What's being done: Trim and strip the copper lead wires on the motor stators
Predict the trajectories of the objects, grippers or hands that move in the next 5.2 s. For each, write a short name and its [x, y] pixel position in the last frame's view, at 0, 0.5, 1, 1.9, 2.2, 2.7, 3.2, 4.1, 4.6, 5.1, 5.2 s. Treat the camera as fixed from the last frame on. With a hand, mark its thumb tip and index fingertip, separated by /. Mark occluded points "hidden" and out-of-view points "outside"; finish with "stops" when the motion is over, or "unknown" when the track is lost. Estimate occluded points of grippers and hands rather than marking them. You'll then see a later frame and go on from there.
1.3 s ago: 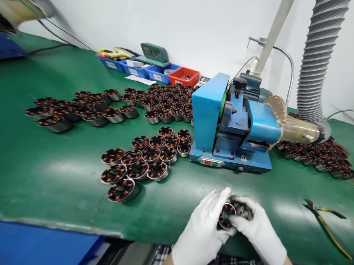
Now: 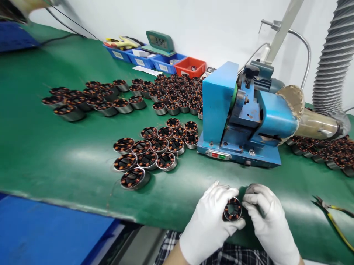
copper-wound motor stator: [232, 210] [231, 210] [237, 220] [235, 207] [227, 204] [235, 220] [240, 219] [235, 212] [236, 212] [250, 218] [252, 220]
yellow-handled wire cutters: [329, 211] [329, 211] [329, 211] [329, 211] [329, 211] [329, 211] [329, 211] [329, 211] [337, 208] [326, 239] [295, 253]
left hand: [240, 222]/[239, 196] [238, 220]/[237, 202] [247, 240]/[240, 185] [233, 207]/[239, 211] [229, 214]/[231, 186] [240, 229]/[245, 215] [239, 226]/[249, 198] [236, 220]/[243, 203] [243, 224]/[246, 201] [246, 222]/[256, 225] [247, 224]/[257, 228]
right hand: [249, 202]/[245, 203] [251, 207]/[248, 210] [234, 226]/[227, 196] [253, 212]/[245, 207] [243, 209]/[235, 200] [249, 213]/[247, 224] [253, 215]/[249, 222] [244, 206]/[242, 216] [323, 208]/[322, 200] [310, 244]/[306, 233] [292, 263]/[282, 248]

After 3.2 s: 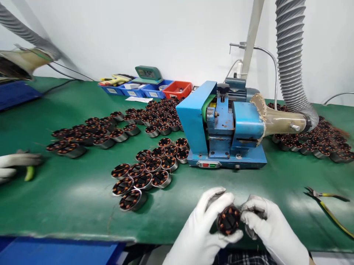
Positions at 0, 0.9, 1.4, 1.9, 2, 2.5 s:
copper-wound motor stator: [228, 220] [230, 216] [230, 217] [244, 220] [246, 222] [247, 224]
yellow-handled wire cutters: [322, 200] [322, 200] [328, 195] [320, 228] [291, 247] [268, 240]
left hand: [230, 228]/[233, 199] [232, 224]/[236, 206] [238, 226]/[238, 204] [241, 225]/[251, 226] [242, 226]/[252, 228] [244, 225]/[251, 229]
right hand: [241, 214]/[238, 222] [238, 209]/[237, 220] [316, 198]/[315, 190] [306, 236]/[304, 226] [289, 257]/[282, 246] [265, 257]/[259, 251]

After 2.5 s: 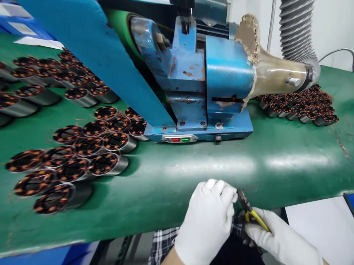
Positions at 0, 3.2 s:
copper-wound motor stator: [228, 199] [224, 238]
left hand: [224, 201]/[232, 203] [231, 229]/[227, 203]
right hand: [245, 227]/[239, 219] [263, 184]/[253, 181]

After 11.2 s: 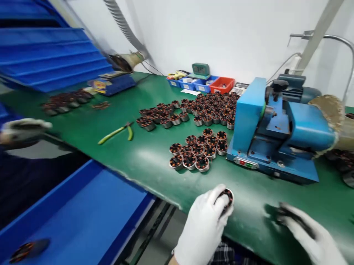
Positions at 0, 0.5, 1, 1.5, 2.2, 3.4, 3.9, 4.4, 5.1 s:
copper-wound motor stator: [225, 200] [266, 207] [265, 210] [267, 209] [263, 212] [262, 212] [263, 213] [262, 212] [263, 209]
left hand: [226, 206]/[230, 199] [265, 222]/[261, 189] [273, 225]/[264, 196] [272, 219]/[270, 211] [272, 225]/[267, 221] [271, 224]/[265, 218] [271, 224]/[264, 216] [271, 222]/[263, 217] [284, 258]/[262, 192]
right hand: [285, 222]/[281, 210] [262, 204]/[259, 198] [308, 203]/[304, 205] [279, 215]/[271, 201] [287, 209]/[278, 199] [284, 219]/[283, 201] [275, 213]/[275, 217] [285, 209]/[287, 194] [310, 247]/[301, 225]

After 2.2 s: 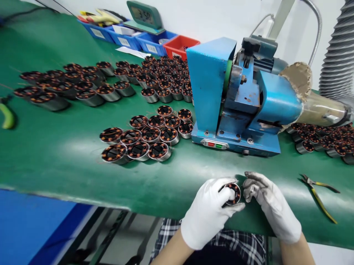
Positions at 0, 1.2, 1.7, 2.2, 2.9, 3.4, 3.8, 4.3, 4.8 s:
copper-wound motor stator: [232, 194] [231, 193] [231, 194] [230, 193] [230, 194] [234, 192] [237, 198] [232, 196] [242, 215]
left hand: [239, 204]/[235, 201] [239, 202]/[233, 198] [239, 202]/[232, 197] [239, 201]/[232, 198] [249, 234]/[229, 178] [236, 202]/[244, 188] [238, 200]/[243, 204] [237, 206]/[237, 177] [244, 223]/[252, 205]
right hand: [254, 188]/[246, 178] [250, 197]/[250, 178] [242, 192]/[242, 195] [252, 188]/[254, 172] [270, 214]/[264, 198] [243, 199]/[237, 203] [267, 183]/[269, 197] [248, 197]/[239, 191] [251, 209]/[250, 218]

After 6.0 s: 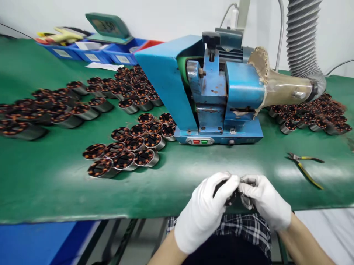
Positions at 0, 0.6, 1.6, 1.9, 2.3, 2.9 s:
copper-wound motor stator: [228, 193] [223, 189] [245, 196] [245, 196] [231, 186] [217, 185]
yellow-handled wire cutters: [300, 163] [303, 162] [267, 212] [264, 210] [269, 196] hidden
left hand: [226, 196]/[236, 182] [234, 201]/[233, 178] [244, 197]/[250, 201] [243, 198]/[249, 202] [233, 184]/[236, 181] [219, 188]/[219, 169]
right hand: [237, 184]/[239, 196] [294, 166]/[294, 157] [263, 224]/[254, 212] [256, 217]/[249, 209] [265, 199]/[258, 204] unknown

